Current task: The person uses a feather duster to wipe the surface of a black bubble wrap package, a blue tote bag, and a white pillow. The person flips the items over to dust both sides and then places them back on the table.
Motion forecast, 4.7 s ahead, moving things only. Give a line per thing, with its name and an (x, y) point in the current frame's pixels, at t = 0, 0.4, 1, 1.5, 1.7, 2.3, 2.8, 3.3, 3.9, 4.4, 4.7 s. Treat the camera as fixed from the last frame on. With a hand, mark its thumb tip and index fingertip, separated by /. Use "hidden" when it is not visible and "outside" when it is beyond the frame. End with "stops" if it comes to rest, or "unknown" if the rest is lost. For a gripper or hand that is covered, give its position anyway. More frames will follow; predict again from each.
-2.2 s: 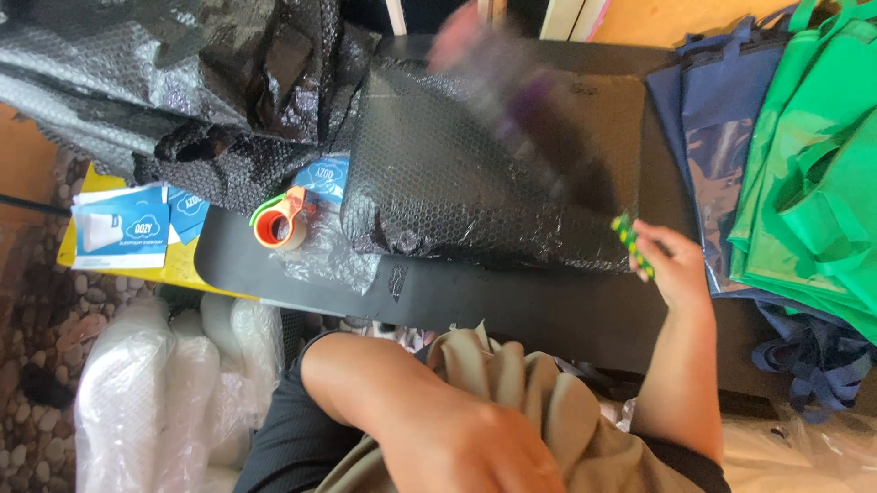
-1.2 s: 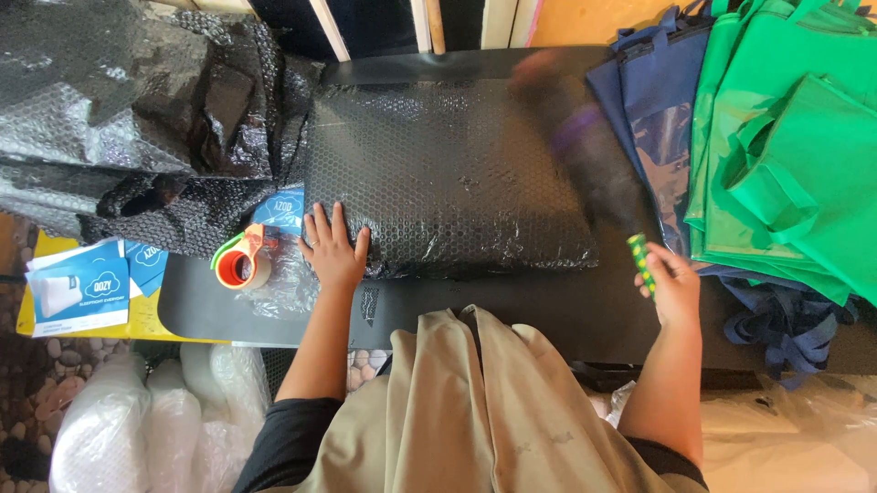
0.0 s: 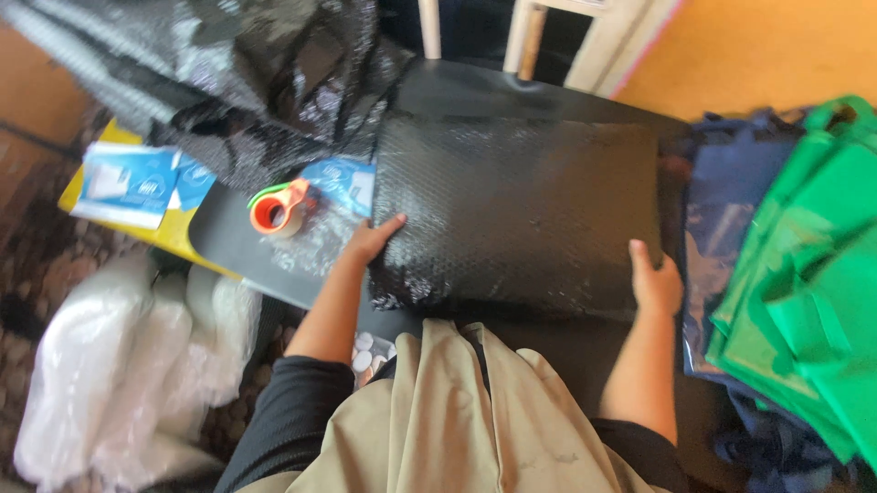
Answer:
black bubble wrap package: (515, 216) (517, 227) (190, 346) outside outside outside hidden hidden hidden hidden hidden
stack of green and blue tote bags: (795, 281) (795, 281) (795, 281) (795, 281) (795, 281) (795, 281) (795, 281) (795, 281) outside outside outside
left hand: (405, 218)/(369, 221) (394, 294)/(370, 276) outside outside outside (282, 389)/(286, 370) (410, 354)/(420, 340) (594, 350)/(600, 341) (784, 325)/(762, 343) (875, 295)/(862, 306) (865, 294)/(842, 304)
right hand: (636, 241)/(661, 257) (662, 257)/(663, 272) (357, 292)/(360, 284) (103, 478)/(88, 469) (188, 424)/(187, 402) (417, 374)/(422, 361) (526, 390)/(530, 375) (749, 429)/(732, 423) (807, 396)/(791, 403) (756, 378)/(777, 373) (829, 395)/(783, 369)

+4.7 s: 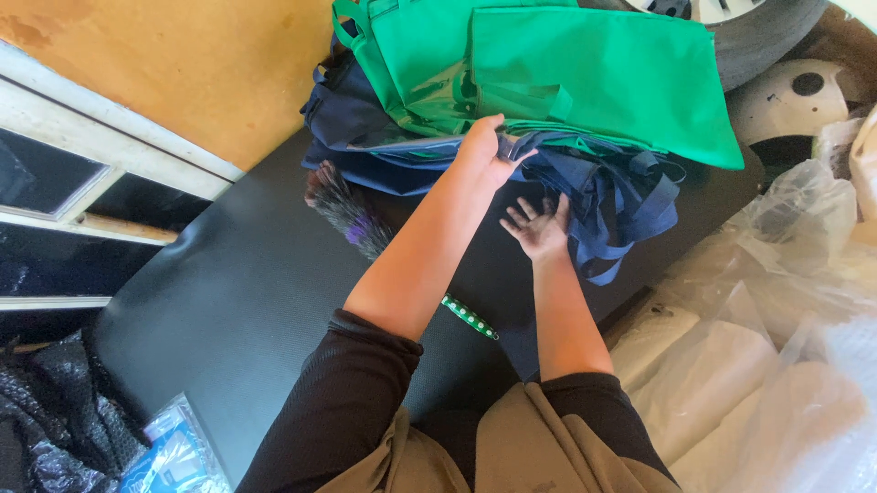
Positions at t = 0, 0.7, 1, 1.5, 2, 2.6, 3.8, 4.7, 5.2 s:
feather duster: (373, 238) (373, 238) (373, 238) (373, 238) (373, 238) (373, 238) (373, 238) (254, 430) (201, 349)
blue tote bag with clear window: (391, 173) (427, 244) (543, 320) (406, 284) (265, 310) (261, 312) (270, 348) (282, 339) (282, 339)
stack of green and blue tote bags: (528, 85) (517, 111) (518, 115) (441, 129) stops
left hand: (496, 118)/(504, 131) (484, 210)/(472, 215) (477, 203)/(466, 211) (381, 424)/(354, 357) (245, 412)/(244, 406) (227, 466)/(230, 453) outside (266, 492)/outside outside
right hand: (567, 194)/(545, 195) (508, 266)/(515, 277) (629, 342)/(640, 364) (353, 301)/(367, 312) (379, 340)/(393, 302) (330, 285)/(334, 284) (376, 366)/(387, 330) (344, 416)/(323, 403) (281, 370)/(274, 357)

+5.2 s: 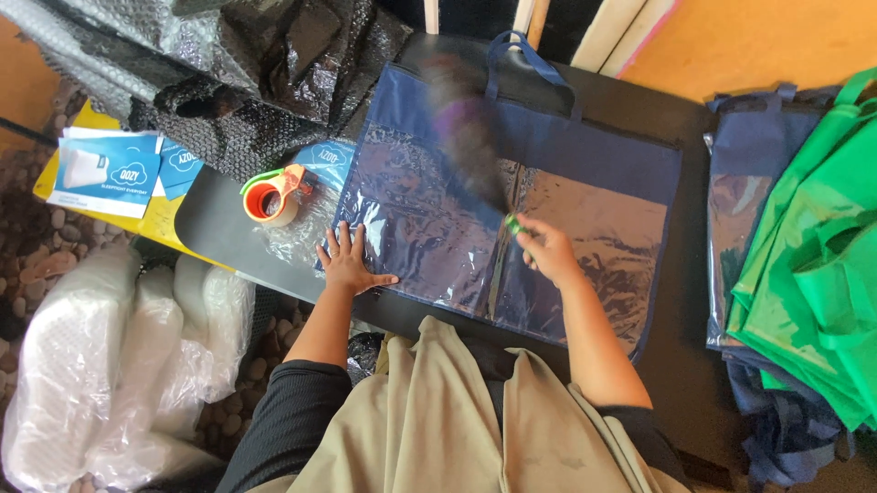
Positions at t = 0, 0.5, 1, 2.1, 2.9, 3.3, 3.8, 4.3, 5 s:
feather duster: (474, 153) (502, 149) (509, 154) (591, 200) (529, 272) (680, 259) (682, 261) (618, 262) (699, 277)
left hand: (398, 282)/(360, 225) (397, 279)/(359, 225) (398, 279)/(360, 224) (398, 286)/(360, 226) (396, 286)/(358, 226) (397, 285)/(358, 225) (396, 286)/(358, 225) (396, 286)/(358, 227) (350, 231)/(342, 204)
right hand: (520, 235)/(521, 221) (530, 226)/(528, 214) (552, 227)/(546, 219) (620, 280)/(620, 267) (616, 327)/(605, 314) (689, 340)/(690, 326) (689, 347)/(691, 335) (668, 349)/(667, 339) (654, 330)/(660, 324)

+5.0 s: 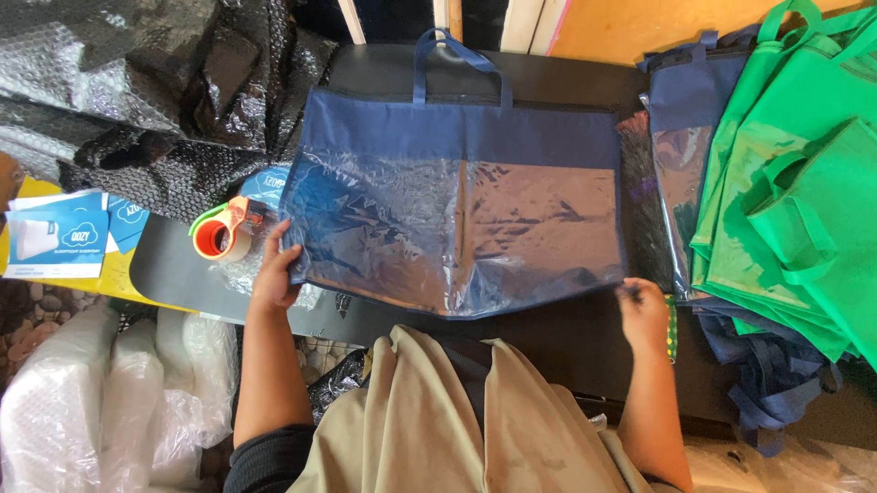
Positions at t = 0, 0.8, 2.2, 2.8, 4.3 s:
feather duster: (647, 226) (647, 226) (647, 226) (647, 226) (420, 120)
blue tote bag with clear window: (459, 205) (494, 188) (460, 192) (462, 188) (451, 186)
left hand: (298, 248)/(286, 223) (196, 119)/(175, 70) (361, 262)/(335, 254) (405, 282)/(392, 247) (396, 274)/(354, 240)
right hand: (619, 292)/(624, 285) (817, 153)/(794, 142) (596, 283)/(614, 265) (595, 291)/(607, 273) (467, 192)/(464, 178)

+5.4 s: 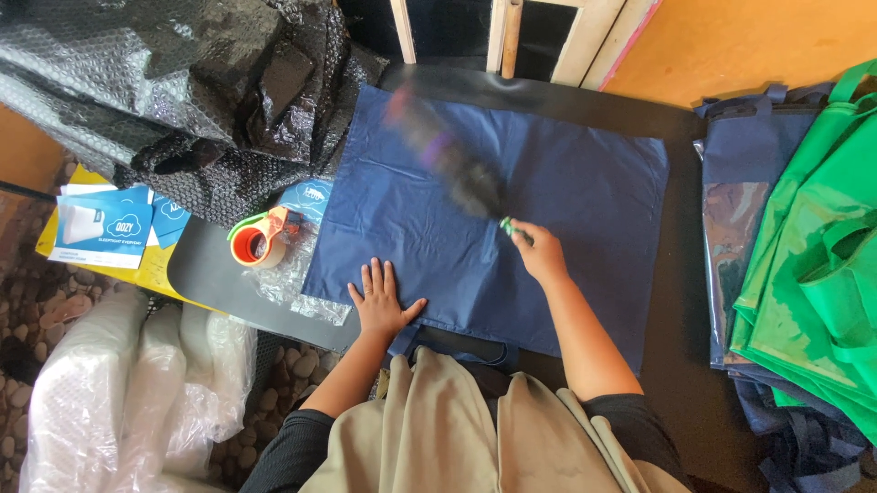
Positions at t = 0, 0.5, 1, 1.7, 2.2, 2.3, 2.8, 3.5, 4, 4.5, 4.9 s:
feather duster: (459, 167) (504, 209) (498, 254) (582, 198) (623, 246) (663, 247) (644, 250) (693, 271) (691, 285) stops
blue tote bag with clear window: (493, 222) (493, 222) (493, 222) (493, 222) (493, 222) (493, 222) (493, 222) (493, 222) (492, 224) (482, 221) (526, 227)
left hand: (425, 303)/(389, 264) (425, 303)/(386, 265) (431, 318)/(384, 266) (430, 317)/(385, 265) (462, 320)/(433, 269) (460, 325)/(433, 271) (457, 324)/(433, 273) (457, 324)/(434, 272) (490, 337)/(471, 274) (533, 250)/(532, 258) (504, 298)/(508, 271)
right hand: (513, 234)/(513, 221) (579, 272)/(576, 262) (580, 301)/(574, 291) (604, 273)/(601, 261) (662, 335)/(662, 325) (673, 333)/(674, 323) (667, 338)/(668, 330) (695, 358)/(703, 354) (612, 331)/(622, 322) (489, 340)/(552, 280) (606, 292)/(614, 282)

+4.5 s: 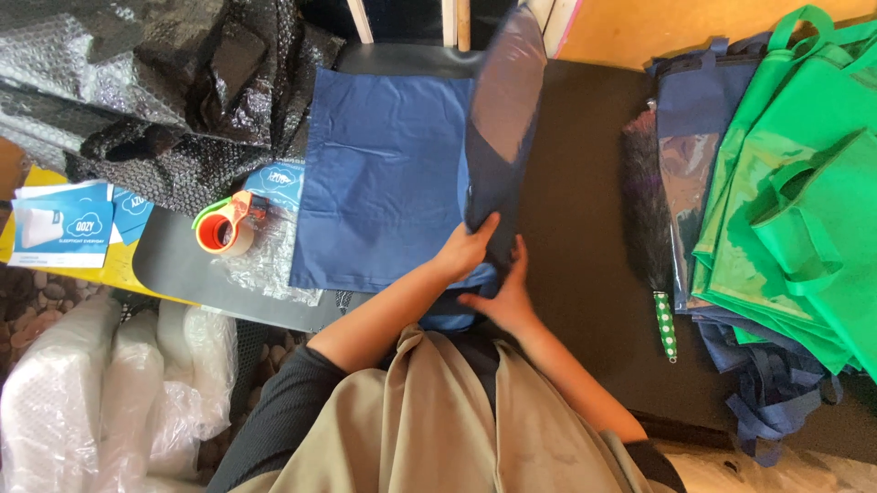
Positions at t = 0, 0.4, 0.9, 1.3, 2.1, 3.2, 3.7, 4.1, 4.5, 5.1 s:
blue tote bag with clear window: (445, 185) (482, 179) (463, 184) (452, 185) (458, 193) stops
white pillow in plastic wrap: hidden hidden hidden hidden outside outside outside outside (665, 450) (485, 231)
left hand: (496, 209)/(498, 219) (463, 247)/(467, 223) (343, 255)/(326, 257) (341, 255)/(328, 262) (395, 303)/(386, 299) outside outside/(692, 489) outside/(652, 480) (459, 329)/(477, 278) (401, 272)/(394, 252)
right hand: (459, 300)/(517, 237) (563, 236)/(568, 223) (484, 294)/(472, 269) (486, 297)/(485, 267) (453, 360)/(469, 335) outside outside outside outside (499, 343)/(500, 350)

